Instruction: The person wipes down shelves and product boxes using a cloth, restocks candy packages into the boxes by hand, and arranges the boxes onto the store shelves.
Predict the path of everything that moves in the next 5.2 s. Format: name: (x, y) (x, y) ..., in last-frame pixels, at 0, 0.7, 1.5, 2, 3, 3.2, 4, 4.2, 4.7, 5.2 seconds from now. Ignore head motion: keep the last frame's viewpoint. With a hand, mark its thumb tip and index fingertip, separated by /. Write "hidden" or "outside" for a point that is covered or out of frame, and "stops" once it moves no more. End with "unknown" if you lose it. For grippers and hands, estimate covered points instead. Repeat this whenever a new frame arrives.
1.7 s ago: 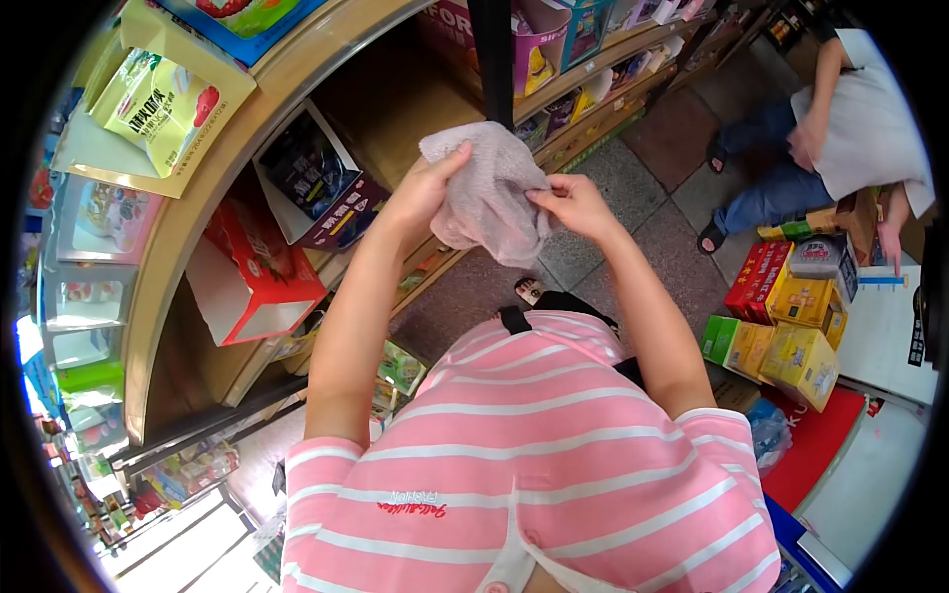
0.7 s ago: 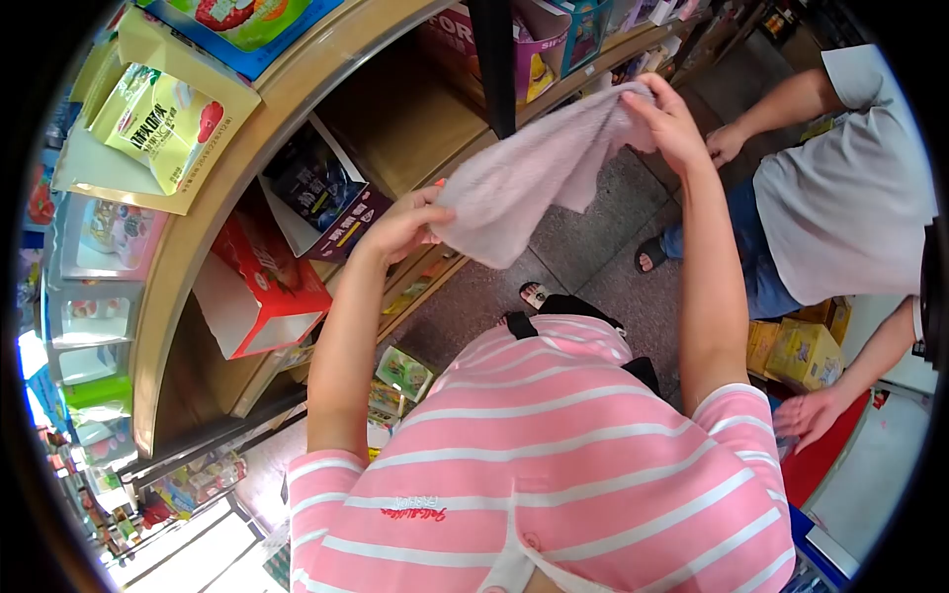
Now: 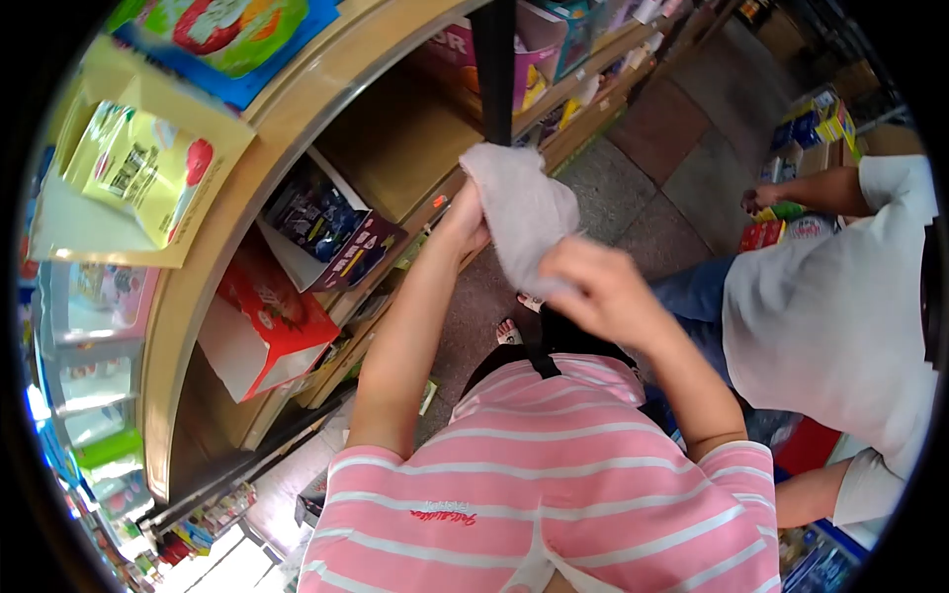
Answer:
pink cleaning cloth: (522, 211) (616, 170) (637, 61) (608, 70) (407, 239) (449, 211) (476, 166) (480, 167) (457, 271) (427, 392)
red display box: (264, 326) (264, 326) (264, 326) (264, 326) (256, 301) (297, 242) (344, 173) stops
dark purple display box: (326, 225) (326, 225) (326, 225) (326, 225) (343, 196) (380, 154) (414, 111) (416, 111) (423, 124) (423, 124)
left hand: (488, 154)/(526, 169) (586, 115)/(575, 87) (565, 36)/(560, 38) (570, 48)/(557, 38) (280, 308)/(277, 306) (333, 256)/(325, 256) (387, 165)/(380, 168) (380, 176)/(384, 168) (360, 267)/(309, 275) (473, 492)/(469, 492)
right hand: (549, 296)/(550, 269) (631, 148)/(627, 124) (648, 53)/(617, 38) (622, 68)/(582, 46) (391, 214)/(397, 185) (434, 187)/(446, 159) (461, 143)/(454, 106) (459, 146)/(443, 102) (452, 246)/(427, 243) (405, 386)/(407, 377)

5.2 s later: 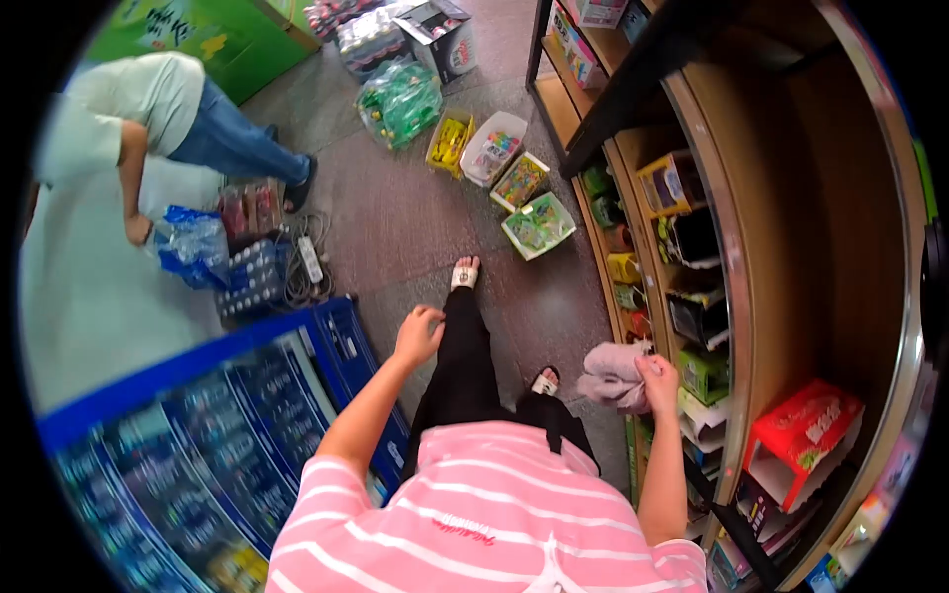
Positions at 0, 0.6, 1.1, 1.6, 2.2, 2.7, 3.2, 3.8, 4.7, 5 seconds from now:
pink cleaning cloth: (614, 377) (544, 292) (536, 272) (573, 290) (691, 432) (757, 451) (759, 419) (742, 419) (523, 121) (550, 82)
green and white candy box: (538, 225) (538, 225) (538, 230) (562, 232) (760, 317) (798, 357) (789, 383) (801, 397) (806, 389) (808, 387)
yellow multicolored candy box: (520, 181) (520, 181) (521, 181) (506, 195) (611, 107) (787, 235) (781, 284) (806, 315) stops
left hand: (441, 325)/(441, 316) (476, 217)/(474, 216) (499, 188)/(497, 183) (471, 202)/(471, 200) (516, 79)/(530, 71) (766, 187)/(768, 176) (790, 245)/(781, 224) (800, 284)/(782, 250) (437, 22)/(444, 24) (423, 72)/(427, 76)
right hand: (635, 362)/(639, 366) (543, 275)/(549, 281) (540, 252)/(544, 259) (574, 268)/(575, 269) (748, 377)/(744, 366) (794, 419)/(810, 428) (789, 430)/(788, 434) (777, 408)/(789, 402) (523, 107)/(547, 111) (502, 88)/(526, 89)

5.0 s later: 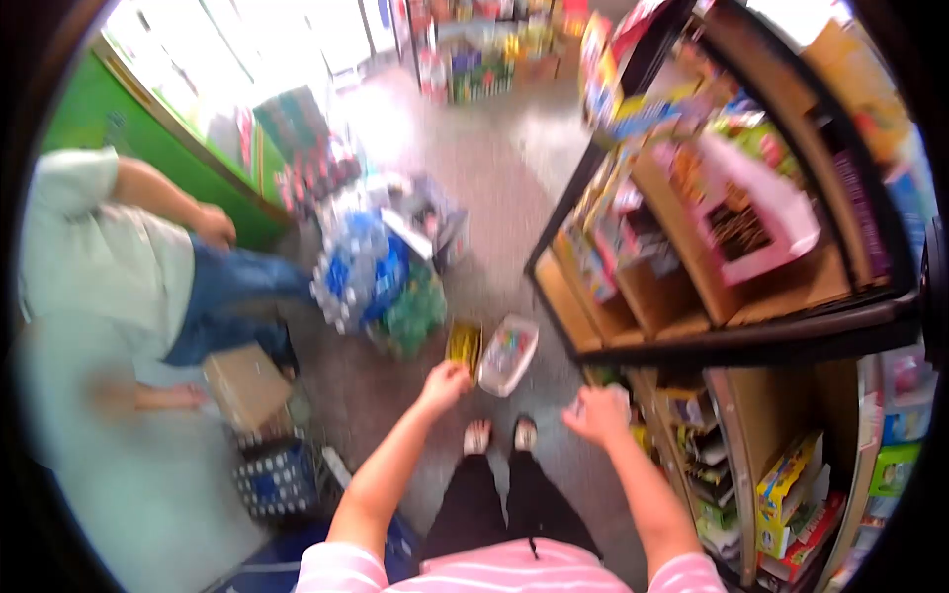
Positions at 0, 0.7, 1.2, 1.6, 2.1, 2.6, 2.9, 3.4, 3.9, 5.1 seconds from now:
pink cleaning cloth: (608, 400) (525, 395) (544, 406) (661, 558) (738, 556) (774, 483) (774, 483) (737, 565) (743, 524) (748, 592)
red display box: (805, 541) (805, 541) (805, 541) (805, 541) (805, 541) (805, 541) (805, 541) (805, 541) (805, 541) (790, 564)
white candy box with colorful front: (507, 354) (508, 353) (524, 362) (638, 489) (782, 486) (772, 431) (772, 430) (787, 435) stops
yellow box of yellow candy packs: (463, 347) (463, 351) (465, 358) (518, 431) (754, 396) (736, 353) (736, 354) (769, 390) (769, 392) (772, 381)
left hand: (467, 371)/(468, 368) (449, 372)/(440, 363) (442, 372)/(443, 367) (482, 445)/(481, 441) (757, 425)/(750, 407) (789, 342)/(782, 328) (795, 338)/(793, 317) (793, 441)/(818, 419) (798, 436)/(806, 429) (778, 538)/(796, 531)
right hand: (566, 414)/(585, 406) (514, 376)/(537, 368) (544, 382)/(545, 380) (670, 533)/(670, 537) (784, 528)/(777, 528) (819, 450)/(820, 447) (816, 454)/(819, 450) (761, 552)/(768, 540) (771, 508)/(774, 501) (770, 576)/(791, 567)

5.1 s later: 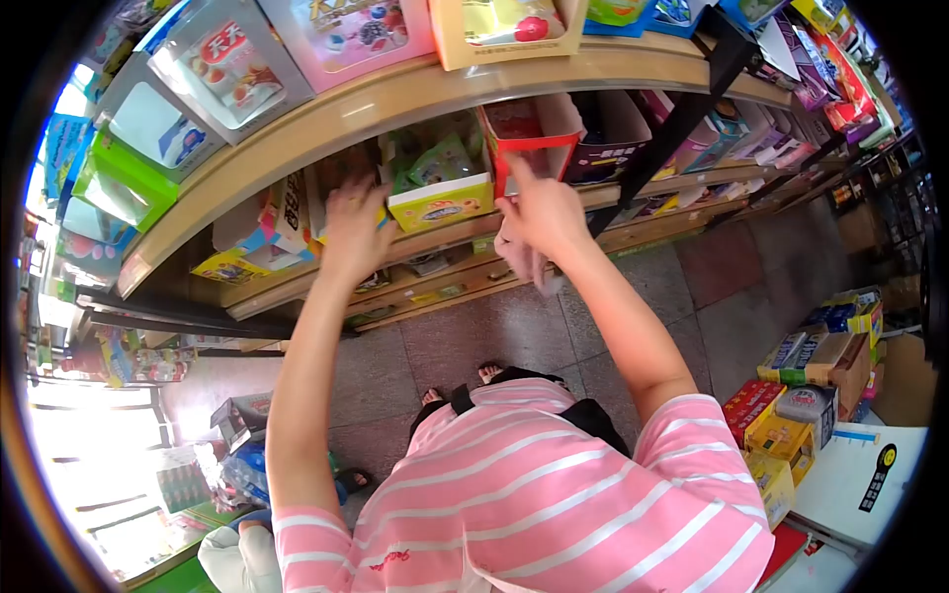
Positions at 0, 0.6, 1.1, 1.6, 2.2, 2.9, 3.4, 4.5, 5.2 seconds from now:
pink cleaning cloth: (522, 252) (560, 218) (588, 229) (577, 249) (559, 326) (519, 273) (411, 316) (493, 224) (552, 192)
red display box: (534, 139) (528, 144) (513, 141) stops
left hand: (390, 221)/(385, 185) (433, 201)/(410, 196) (422, 235)/(409, 202) (392, 403)/(382, 391) (365, 358)/(360, 346) (412, 295)/(408, 277) (401, 332)/(378, 313) (373, 247)/(365, 236) (202, 7)/outside
right hand: (505, 203)/(511, 150) (548, 149)/(557, 132) (578, 157)/(593, 143) (578, 193)/(593, 176) (572, 328)/(580, 294) (562, 242)/(529, 243) (434, 310)/(403, 289) (526, 175)/(492, 151) (602, 151)/(570, 112)

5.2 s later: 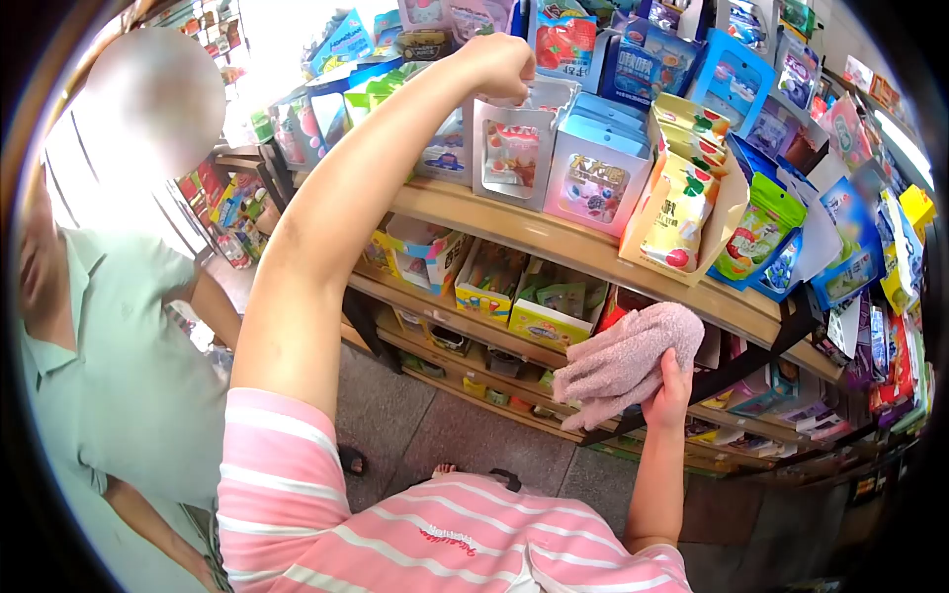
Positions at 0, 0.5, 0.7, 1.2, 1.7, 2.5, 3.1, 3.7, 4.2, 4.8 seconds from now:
pink cleaning cloth: (630, 360) (635, 364) (626, 360) (600, 320) (583, 206) (618, 240) (621, 285) (577, 285) (486, 271) (305, 176)
red and silver candy packets: (513, 148) (510, 149) (510, 149) (530, 136) (529, 49) (528, 83) (524, 155) (511, 157) stops
left hand: (520, 91)/(520, 77) (514, 108)/(515, 101) (525, 88)/(516, 84) (529, 85)/(521, 83) outside/(518, 1) (517, 43)/(527, 39) (517, 113)/(551, 106) (326, 61)/(330, 43) (331, 65)/(309, 53) (334, 53)/(310, 33)
right hand: (671, 351)/(668, 320) (670, 357)/(667, 327) (657, 352)/(654, 322) (650, 330)/(652, 300) (596, 209)/(666, 176) (639, 223)/(697, 195) (640, 273)/(697, 248) (603, 264)/(645, 236) (500, 244)/(548, 217) (293, 143)/(327, 113)

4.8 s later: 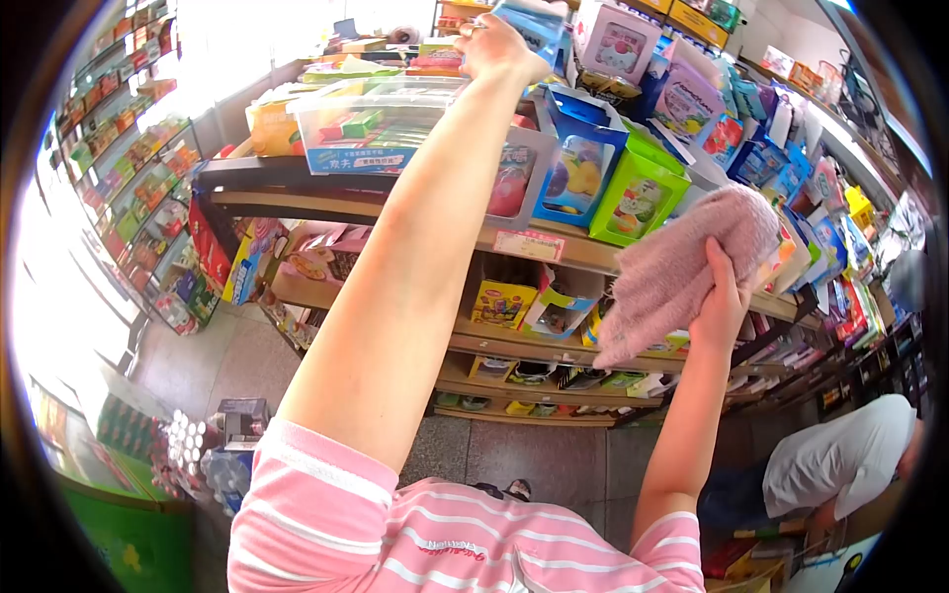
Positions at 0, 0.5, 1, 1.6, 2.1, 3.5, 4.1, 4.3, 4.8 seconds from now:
pink cleaning cloth: (682, 270) (666, 298) (622, 427) (706, 383) (655, 367) (725, 385) (695, 350) (681, 370) (582, 385)
blue HomeYuan candy box: (529, 33) (728, 167) (670, 353) (641, 370) (629, 371) (634, 375) (642, 352) (617, 333) (554, 274)
left hand: (536, 67)/(475, 18) (706, 242)/(690, 118) (656, 380)/(648, 337) (635, 394)/(621, 348) (625, 388)/(622, 345) (649, 378)/(647, 345) (624, 379)/(615, 332) (598, 363)/(582, 314) (524, 323)/(496, 252)
right hand: (712, 242)/(730, 218) (743, 243)/(737, 215) (689, 387)/(668, 361) (685, 404)/(695, 372) (669, 341)/(677, 330) (695, 377)/(716, 358) (699, 343)/(717, 326) (730, 351)/(722, 340) (610, 326)/(615, 304)

